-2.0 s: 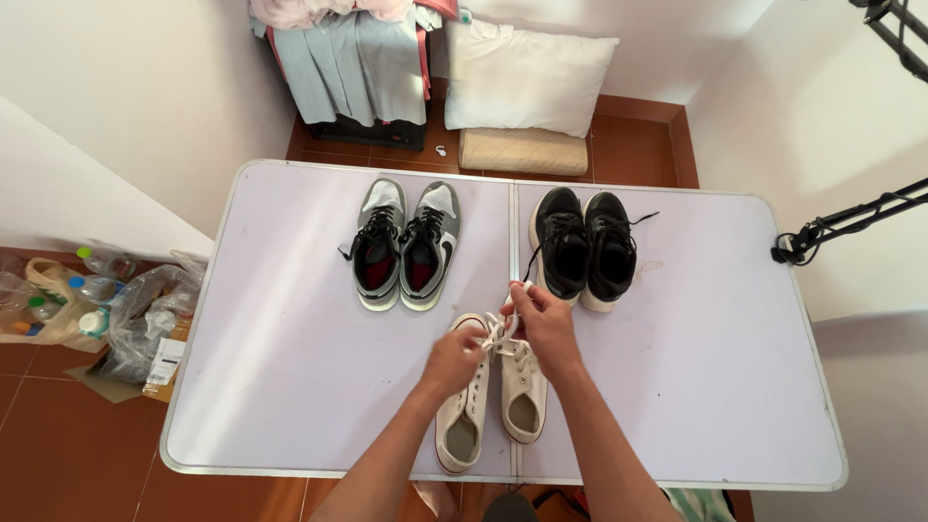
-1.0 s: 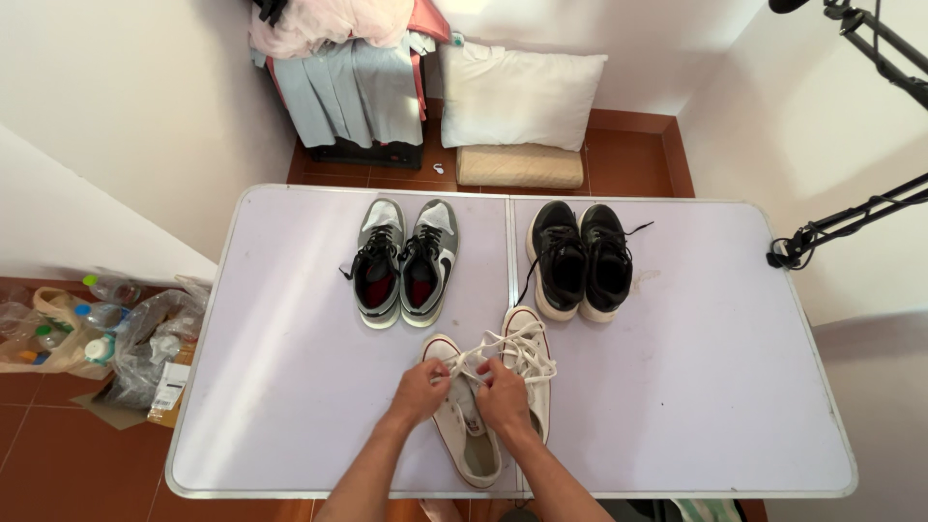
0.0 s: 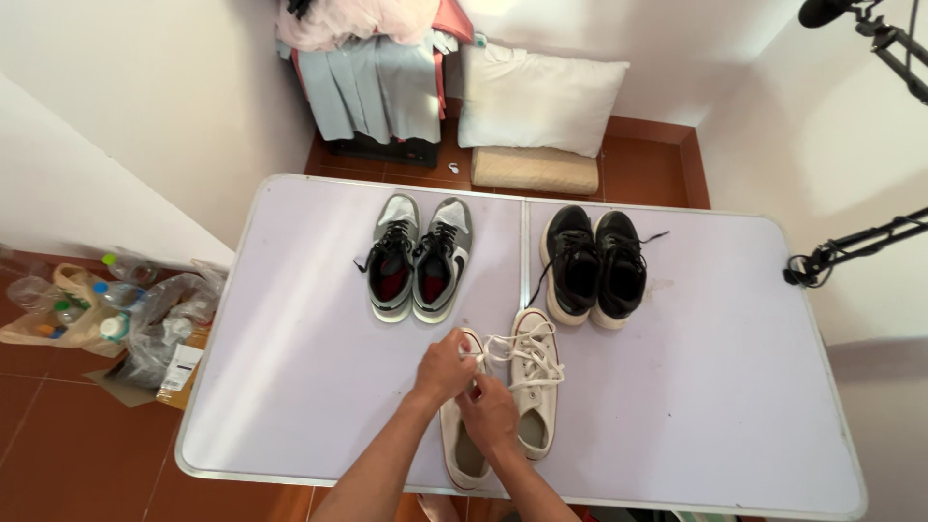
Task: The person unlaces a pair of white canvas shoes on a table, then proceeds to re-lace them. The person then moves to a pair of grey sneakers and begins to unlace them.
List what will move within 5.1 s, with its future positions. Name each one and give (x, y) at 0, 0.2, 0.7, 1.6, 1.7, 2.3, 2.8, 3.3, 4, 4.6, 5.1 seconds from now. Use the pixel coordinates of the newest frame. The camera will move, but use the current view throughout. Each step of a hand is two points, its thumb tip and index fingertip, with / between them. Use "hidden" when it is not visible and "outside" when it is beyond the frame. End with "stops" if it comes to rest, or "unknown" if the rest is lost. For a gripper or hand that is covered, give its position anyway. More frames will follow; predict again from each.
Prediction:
white shoelace: (484, 354) (487, 353) (478, 314) (487, 382) (486, 384) (486, 392) (477, 387) (483, 370) (459, 330) (461, 298) (501, 326)
left hand: (470, 357)/(464, 348) (470, 342)/(469, 336) (479, 313)/(478, 309) (462, 376)/(475, 369) (461, 378)/(473, 378) (468, 365)/(467, 363) (465, 361)/(465, 359) (470, 359)/(466, 358) (477, 357)/(465, 353) (477, 336)/(475, 321) (491, 329)/(490, 322)
right hand: (458, 390)/(470, 385) (470, 373)/(472, 378) (467, 383)/(463, 364) (496, 461)/(484, 459) (487, 472)/(475, 471) (500, 364)/(500, 359) (468, 388)/(487, 366) (468, 397)/(481, 396) (475, 320)/(480, 320) (495, 310)/(492, 314) (500, 344)/(489, 340)

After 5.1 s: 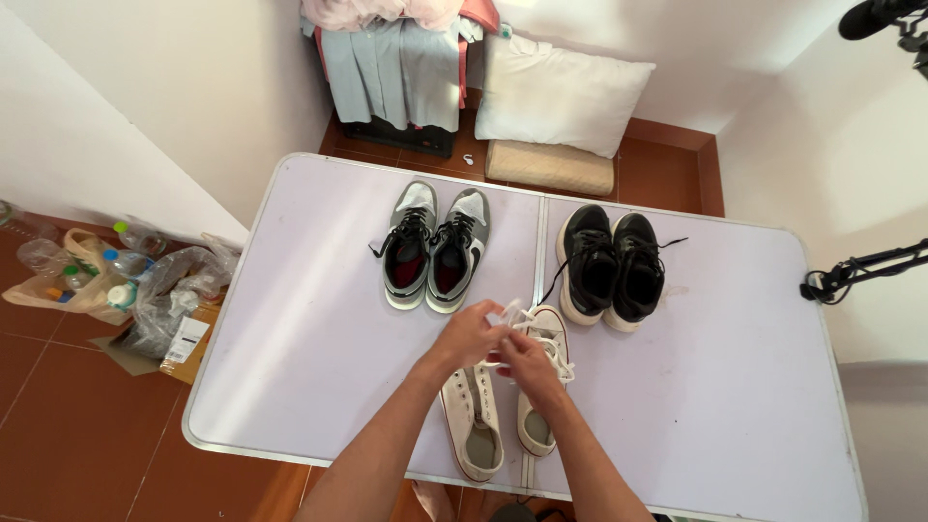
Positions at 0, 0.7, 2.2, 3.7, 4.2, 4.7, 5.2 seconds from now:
white canvas shoe: (470, 406) (461, 405) (462, 404) (413, 387) (378, 380) stops
white canvas shoe: (541, 383) (541, 383) (541, 383) (525, 383) (521, 385) (484, 383) (488, 386)
white shoelace: (506, 322) (468, 340) (448, 327) (374, 359) stops
white shoelace: (555, 358) (555, 358) (555, 358) (555, 358) (545, 354) (490, 357) (492, 358)
left hand: (497, 325)/(495, 318) (432, 315)/(430, 323) (431, 308)/(434, 285) (424, 393)/(434, 367) (417, 411)/(413, 369) (469, 364)/(462, 366) (471, 364)/(470, 368)
right hand: (503, 340)/(492, 335) (462, 395)/(479, 379) (471, 330)/(478, 338) (513, 391)/(518, 387) (511, 377)/(523, 367) (523, 371)/(525, 360) (499, 364)/(503, 367)

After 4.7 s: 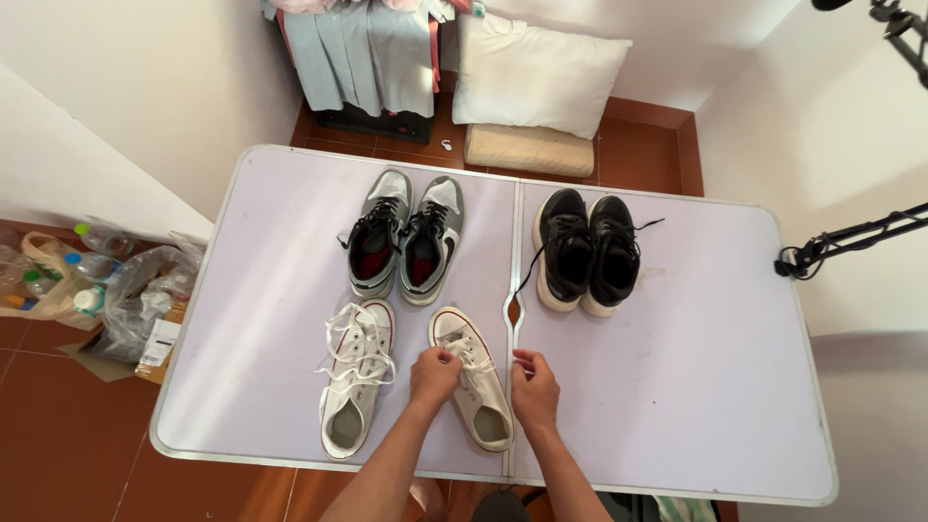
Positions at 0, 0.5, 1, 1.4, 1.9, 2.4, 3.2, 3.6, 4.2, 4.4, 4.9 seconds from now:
white shoelace: (465, 357) (465, 357) (467, 364) (485, 360) (482, 353) (476, 359) (480, 361) (479, 360) (495, 357) stops
left hand: (458, 359)/(450, 361) (459, 359)/(458, 363) (467, 377)/(468, 361) (484, 374)/(480, 376) (488, 354)/(493, 358) (475, 347)/(479, 360) (481, 348)/(480, 356) (483, 350)/(482, 360) (495, 361)/(492, 360) stops
right hand: (511, 365)/(513, 354) (487, 358)/(491, 361) (494, 349)/(495, 347) (519, 326)/(521, 326) (515, 328)/(512, 316) (485, 390)/(491, 379) (484, 366)/(491, 355) (490, 366)/(493, 364) (506, 356)/(502, 360) (505, 357)/(503, 357) (503, 360)/(506, 354)

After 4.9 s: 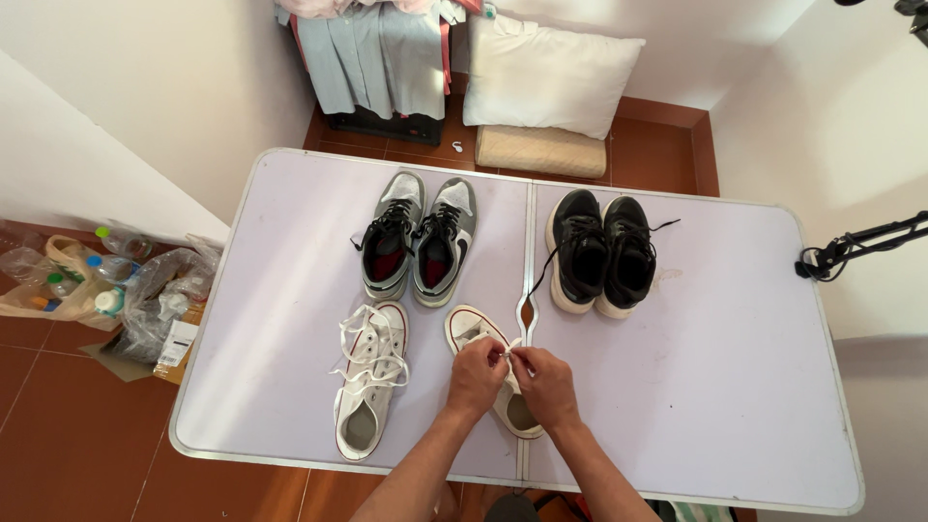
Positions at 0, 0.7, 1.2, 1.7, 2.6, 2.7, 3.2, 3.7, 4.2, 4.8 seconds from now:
white shoelace: (506, 351) (506, 347) (508, 346) (504, 346) (498, 347) (492, 346) (489, 333) (474, 334) (490, 336) (514, 348)
left hand: (504, 359)/(500, 353) (504, 355)/(500, 354) (502, 354)/(496, 354) (495, 357)/(492, 352) (492, 356)/(492, 345) (480, 326)/(477, 329) (504, 369)/(496, 356) (450, 334)/(454, 316) (496, 386)/(484, 351) (479, 378)/(479, 351)
right hand: (511, 357)/(514, 351) (510, 362)/(514, 358) (509, 360)/(514, 357) (511, 358)/(515, 357) (526, 353)/(522, 356) (529, 347)/(525, 353) (532, 342)/(529, 331) (508, 382)/(516, 342) (509, 363)/(520, 337) (575, 332)/(580, 326)

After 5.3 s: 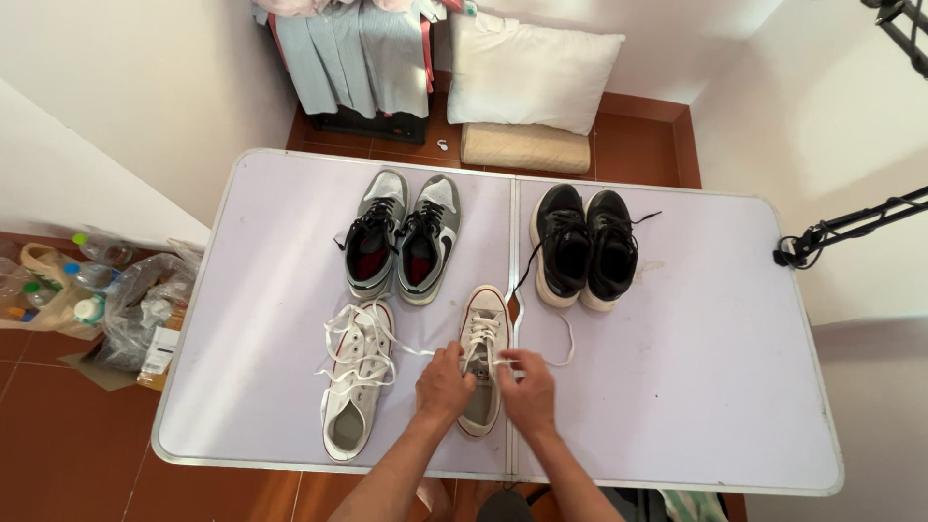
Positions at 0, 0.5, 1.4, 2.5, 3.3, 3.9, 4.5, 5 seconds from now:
white shoelace: (496, 348) (477, 349) (503, 359) (497, 334) (490, 339) stops
left hand: (468, 374)/(459, 353) (451, 371)/(453, 352) (502, 325)/(501, 328) (464, 351)/(461, 343) (469, 342)/(466, 331) (466, 343)/(463, 347) (472, 387)/(475, 369) (470, 342)/(460, 332)
right hand: (502, 365)/(505, 350) (489, 354)/(492, 354) (477, 379)/(481, 370) (511, 363)/(508, 353) (470, 355)/(479, 367) (479, 380)/(477, 350) (493, 391)/(509, 359) (501, 393)/(512, 363)

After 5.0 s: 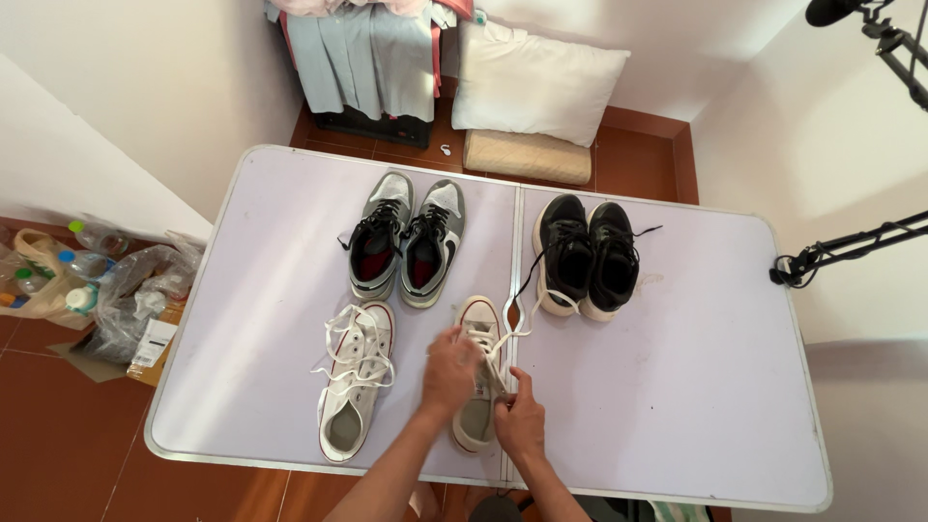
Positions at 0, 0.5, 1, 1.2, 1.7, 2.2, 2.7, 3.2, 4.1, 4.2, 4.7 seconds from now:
white shoelace: (487, 345) (487, 349) (472, 356) (480, 355) (480, 350) (477, 341) (483, 318) (489, 343) (503, 337) (504, 342) (514, 340)
left hand: (474, 346)/(464, 335) (475, 368)/(484, 361) (449, 362)/(447, 364) (447, 370)/(447, 389) (452, 341)/(451, 353) (461, 351)/(461, 342) (488, 286)/(482, 284) (478, 381)/(472, 362) (501, 373)/(497, 361) (506, 380)/(505, 352) (510, 324)/(509, 322)
right hand: (502, 398)/(514, 369) (480, 374)/(487, 355) (486, 353)/(478, 345) (466, 418)/(458, 417) (514, 384)/(517, 361) (476, 338)/(479, 349) (479, 330)/(476, 335) (483, 362)/(489, 364) (516, 340)/(513, 330) (519, 346)/(512, 334) (512, 349)/(509, 351)

